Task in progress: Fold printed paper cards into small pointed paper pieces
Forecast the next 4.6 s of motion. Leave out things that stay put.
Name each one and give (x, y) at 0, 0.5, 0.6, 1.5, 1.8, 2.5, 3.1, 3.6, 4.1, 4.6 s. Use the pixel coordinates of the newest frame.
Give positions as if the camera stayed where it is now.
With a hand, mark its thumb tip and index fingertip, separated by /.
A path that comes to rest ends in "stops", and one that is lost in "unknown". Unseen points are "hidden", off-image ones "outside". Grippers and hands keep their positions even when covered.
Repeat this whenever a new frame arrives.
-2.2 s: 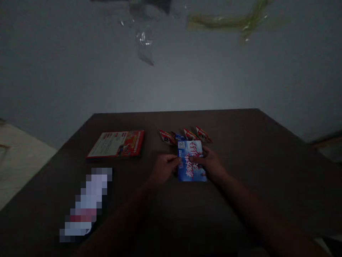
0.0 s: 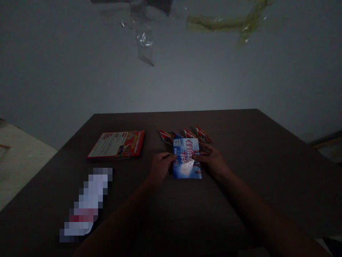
blue printed paper card: (186, 158) (185, 156) (185, 156) (185, 156) (184, 155) (183, 153) (182, 152) (182, 151) (180, 150) (179, 149)
left hand: (178, 156)/(177, 160) (176, 154)/(176, 158) (176, 154)/(176, 158) (175, 154)/(175, 158) (174, 153)/(174, 157) (173, 152)/(173, 156) (172, 152)/(172, 155) (171, 151)/(171, 154) stops
right hand: (193, 157)/(196, 143) (195, 155)/(196, 142) (195, 156)/(196, 143) (196, 154)/(195, 156) (195, 155)/(195, 156) (195, 156)/(194, 158) (194, 156)/(195, 160) stops

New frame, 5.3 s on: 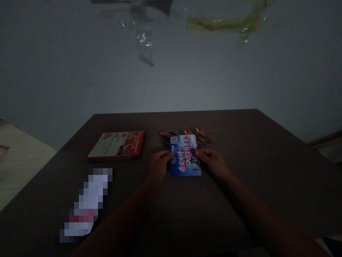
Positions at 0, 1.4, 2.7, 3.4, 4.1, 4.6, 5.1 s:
blue printed paper card: (185, 155) (187, 158) (188, 161) (189, 162) (189, 163) (185, 155) (185, 154)
right hand: (196, 153)/(193, 156) (199, 150)/(196, 153) (201, 148)/(198, 151) (202, 147)/(199, 152) (202, 145)/(200, 150) (197, 152)/(194, 151) (197, 154)/(196, 152)

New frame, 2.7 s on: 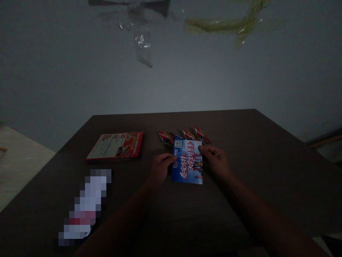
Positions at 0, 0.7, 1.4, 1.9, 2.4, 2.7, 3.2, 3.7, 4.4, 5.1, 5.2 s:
blue printed paper card: (188, 161) (188, 162) (189, 164) (185, 156) (185, 154) (185, 153) (187, 160) (186, 164) (185, 161) stops
left hand: (178, 157)/(177, 161) (177, 158)/(177, 162) (178, 158)/(178, 163) (175, 154)/(175, 158) (175, 156)/(175, 155) (174, 156)/(174, 154) (180, 164)/(180, 159) (185, 170)/(184, 165) (177, 170)/(180, 167) (177, 166)/(175, 167) (175, 166)/(172, 168)
right hand: (200, 148)/(197, 151) (201, 147)/(199, 152) (202, 146)/(199, 150) (197, 153)/(194, 151) (196, 154)/(195, 152) (196, 156)/(196, 153) (194, 163)/(193, 158) (189, 172)/(189, 164) (190, 171)/(188, 167) (195, 166)/(193, 166) (194, 165)/(194, 166)

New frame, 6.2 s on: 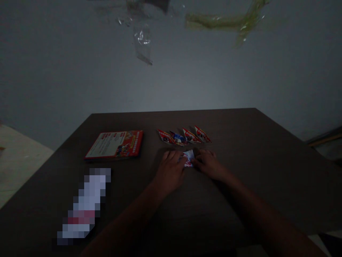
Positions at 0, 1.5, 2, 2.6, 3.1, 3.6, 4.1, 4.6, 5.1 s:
blue printed paper card: (186, 158) (186, 169) (187, 168) stops
left hand: (184, 169)/(188, 160) (182, 158)/(182, 155) (183, 159)/(183, 156) (183, 160)/(183, 156) (184, 161)/(184, 158) (188, 168)/(189, 166) (188, 169)/(188, 168) (181, 164)/(181, 163) (185, 166)/(187, 164)
right hand: (192, 160)/(195, 166) (191, 159)/(189, 156) (192, 160)/(191, 157) (193, 159)/(190, 158) (194, 160)/(192, 160) (193, 168)/(188, 167) (193, 170)/(188, 168) (199, 162)/(195, 160) (194, 166)/(191, 161)

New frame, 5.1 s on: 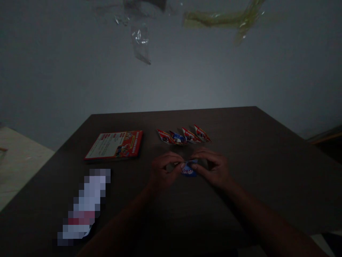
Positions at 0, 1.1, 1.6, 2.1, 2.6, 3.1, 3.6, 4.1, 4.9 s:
blue printed paper card: (189, 168) (188, 166) (188, 170) (188, 173) (192, 175) (191, 180) (192, 176) (192, 174) (191, 171)
right hand: (193, 166)/(190, 160) (196, 162)/(192, 160) (196, 160)/(194, 160) (193, 160)/(192, 158) (192, 159)/(191, 162) (190, 160)/(189, 162) (192, 155)/(191, 158) (193, 153)/(192, 156) (195, 152)/(194, 155)

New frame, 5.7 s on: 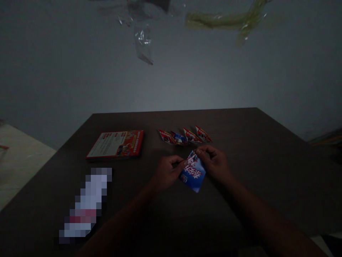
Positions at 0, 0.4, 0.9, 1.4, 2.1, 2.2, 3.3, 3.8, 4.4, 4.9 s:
blue printed paper card: (193, 171) (193, 170) (193, 170) (194, 169) (194, 167) (194, 167) (194, 164) stops
right hand: (197, 151)/(196, 154) (198, 151)/(197, 153) (198, 151)/(197, 153) (199, 150)/(198, 153) (200, 149)/(199, 151) (200, 149)/(199, 151) (202, 148)/(200, 150) (202, 147)/(201, 150) stops

